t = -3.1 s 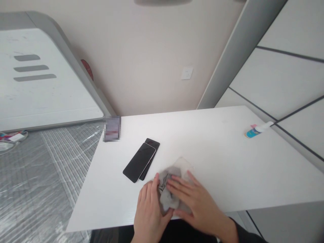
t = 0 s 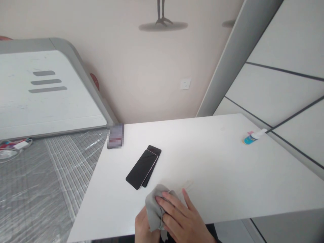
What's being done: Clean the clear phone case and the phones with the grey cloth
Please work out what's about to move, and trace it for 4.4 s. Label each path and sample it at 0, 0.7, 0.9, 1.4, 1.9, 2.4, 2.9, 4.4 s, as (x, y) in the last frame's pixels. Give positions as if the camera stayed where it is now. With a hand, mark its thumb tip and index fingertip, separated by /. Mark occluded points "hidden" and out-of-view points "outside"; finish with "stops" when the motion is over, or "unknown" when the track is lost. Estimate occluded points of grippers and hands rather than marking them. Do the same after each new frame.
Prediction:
grey cloth: (158, 206) (174, 192) (186, 186) (183, 204) (186, 211) (189, 195) (201, 190) (170, 202)
clear phone case: (173, 198) (168, 196) (160, 194) (174, 218) (179, 231) (171, 212) (170, 213) (163, 202)
left hand: (164, 209)/(162, 200) (166, 203)/(164, 193) (158, 198)/(161, 189) (171, 218)/(174, 195) (179, 217)/(179, 197) (167, 207)/(167, 199) (163, 208)/(163, 203) (161, 203)/(164, 198)
right hand: (169, 215)/(164, 215) (184, 198)/(178, 199) (197, 190)/(182, 184) (187, 197)/(179, 192) (188, 194)/(187, 201) (190, 181)/(192, 192) (204, 185)/(189, 180) (179, 195)/(171, 189)

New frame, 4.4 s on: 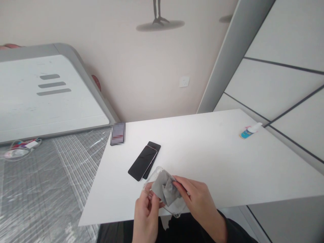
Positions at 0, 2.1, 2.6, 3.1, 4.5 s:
grey cloth: (168, 190) (157, 209) (169, 180) (170, 208) (171, 180)
clear phone case: (161, 191) (158, 179) hidden hidden (172, 185)
left hand: (159, 191)/(163, 188) (150, 173)/(160, 160) unknown
right hand: (175, 184)/(169, 180) (153, 215)/(156, 184) (164, 212)/(168, 171) (171, 222)/(162, 196) (173, 178)/(170, 182)

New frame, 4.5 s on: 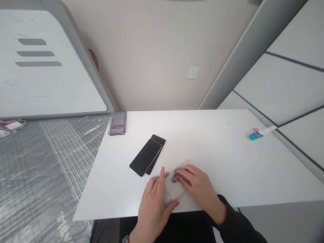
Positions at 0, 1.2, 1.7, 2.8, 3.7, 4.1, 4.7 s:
grey cloth: (175, 177) (170, 174) (177, 160) (174, 186) (171, 174) (172, 169) (179, 154)
clear phone case: (176, 182) (179, 177) (179, 178) (183, 173) (181, 172) (180, 169) (180, 170)
left hand: (172, 200)/(163, 167) (173, 195)/(162, 166) (174, 195)/(164, 165) (173, 191)/(163, 163) (174, 187)/(165, 163) stops
right hand: (178, 174)/(173, 178) (177, 164)/(175, 168) (182, 163)/(177, 160) (178, 182)/(173, 187) (176, 167)/(174, 171) (175, 167)/(175, 173) (178, 164)/(177, 170)

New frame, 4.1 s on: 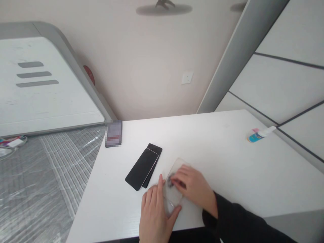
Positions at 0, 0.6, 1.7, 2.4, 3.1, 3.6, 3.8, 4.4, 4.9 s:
grey cloth: (171, 181) (178, 164) (176, 161) (173, 197) (177, 163) (199, 161) (202, 162) (180, 199) (182, 187)
clear phone case: (175, 184) (175, 183) (177, 188) (181, 200) (175, 197) (189, 193) stops
lavender phone with black screen: (142, 169) (142, 169) (142, 169) (142, 169) (142, 169) (142, 169) (140, 169) (180, 195) (177, 199)
left hand: (172, 202)/(161, 176) (173, 202)/(160, 175) (172, 200)/(160, 175) (173, 199)/(161, 175) (172, 200)/(162, 176) (142, 177)/(131, 162) (142, 178)/(131, 163) (190, 209)/(188, 210) (190, 216)/(187, 212)
right hand: (174, 178)/(174, 184) (176, 175)/(176, 181) (174, 172)/(174, 175) (172, 180)/(178, 180) (177, 166)/(179, 168) (204, 161)/(200, 162) (205, 161)/(201, 163) (189, 188)/(185, 193) (184, 187)/(181, 191)

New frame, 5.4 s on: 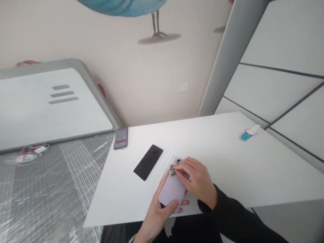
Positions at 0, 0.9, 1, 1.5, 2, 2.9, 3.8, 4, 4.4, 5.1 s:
grey cloth: (172, 170) (171, 171) (163, 186) (161, 182) (169, 181) (174, 172) (169, 164) (156, 188) (165, 174) (178, 168)
lavender phone with black screen: (173, 186) (173, 177) (171, 176) (171, 178) (172, 180) (168, 183) (167, 187) (170, 184) (167, 184) (176, 177)
left hand: (178, 199)/(171, 176) (161, 177)/(172, 174) (163, 178)/(172, 175) (162, 179)/(170, 177) (162, 178)/(174, 176) (172, 195)/(163, 174) (165, 200)/(150, 176) (164, 200)/(149, 176) (164, 199)/(147, 175) (180, 186)/(173, 160)
right hand: (171, 178)/(170, 182) (173, 176)/(170, 181) (171, 176)/(169, 180) (170, 171)/(169, 176) (173, 180)/(174, 188) (178, 170)/(180, 175) (168, 171)/(168, 177) (163, 180)/(164, 187) (166, 180)/(167, 185) (178, 169)/(178, 176)

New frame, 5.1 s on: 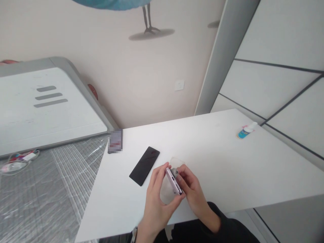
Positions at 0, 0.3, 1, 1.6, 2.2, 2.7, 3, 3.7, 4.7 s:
grey cloth: (175, 173) (176, 175) (170, 186) (170, 167) (171, 171) (166, 179) (165, 178) (162, 173) (167, 186)
lavender phone with black screen: (174, 182) (173, 182) (170, 184) (167, 186) (165, 186) (153, 189) (163, 195) (158, 192) (161, 182)
left hand: (178, 191)/(169, 164) (178, 192)/(168, 163) (184, 198)/(172, 168) (167, 189)/(172, 174) (165, 186)/(167, 179) (135, 179)/(141, 174) (149, 176)/(149, 169) (148, 167)/(158, 159) (152, 165)/(152, 154)
right hand: (176, 175)/(176, 181) (177, 175)/(175, 181) (171, 182)/(175, 190) (171, 167)/(173, 174) (172, 170)/(175, 179) (171, 193)/(170, 196) (169, 190)/(163, 183) (159, 195)/(157, 197) (166, 187)/(161, 169)

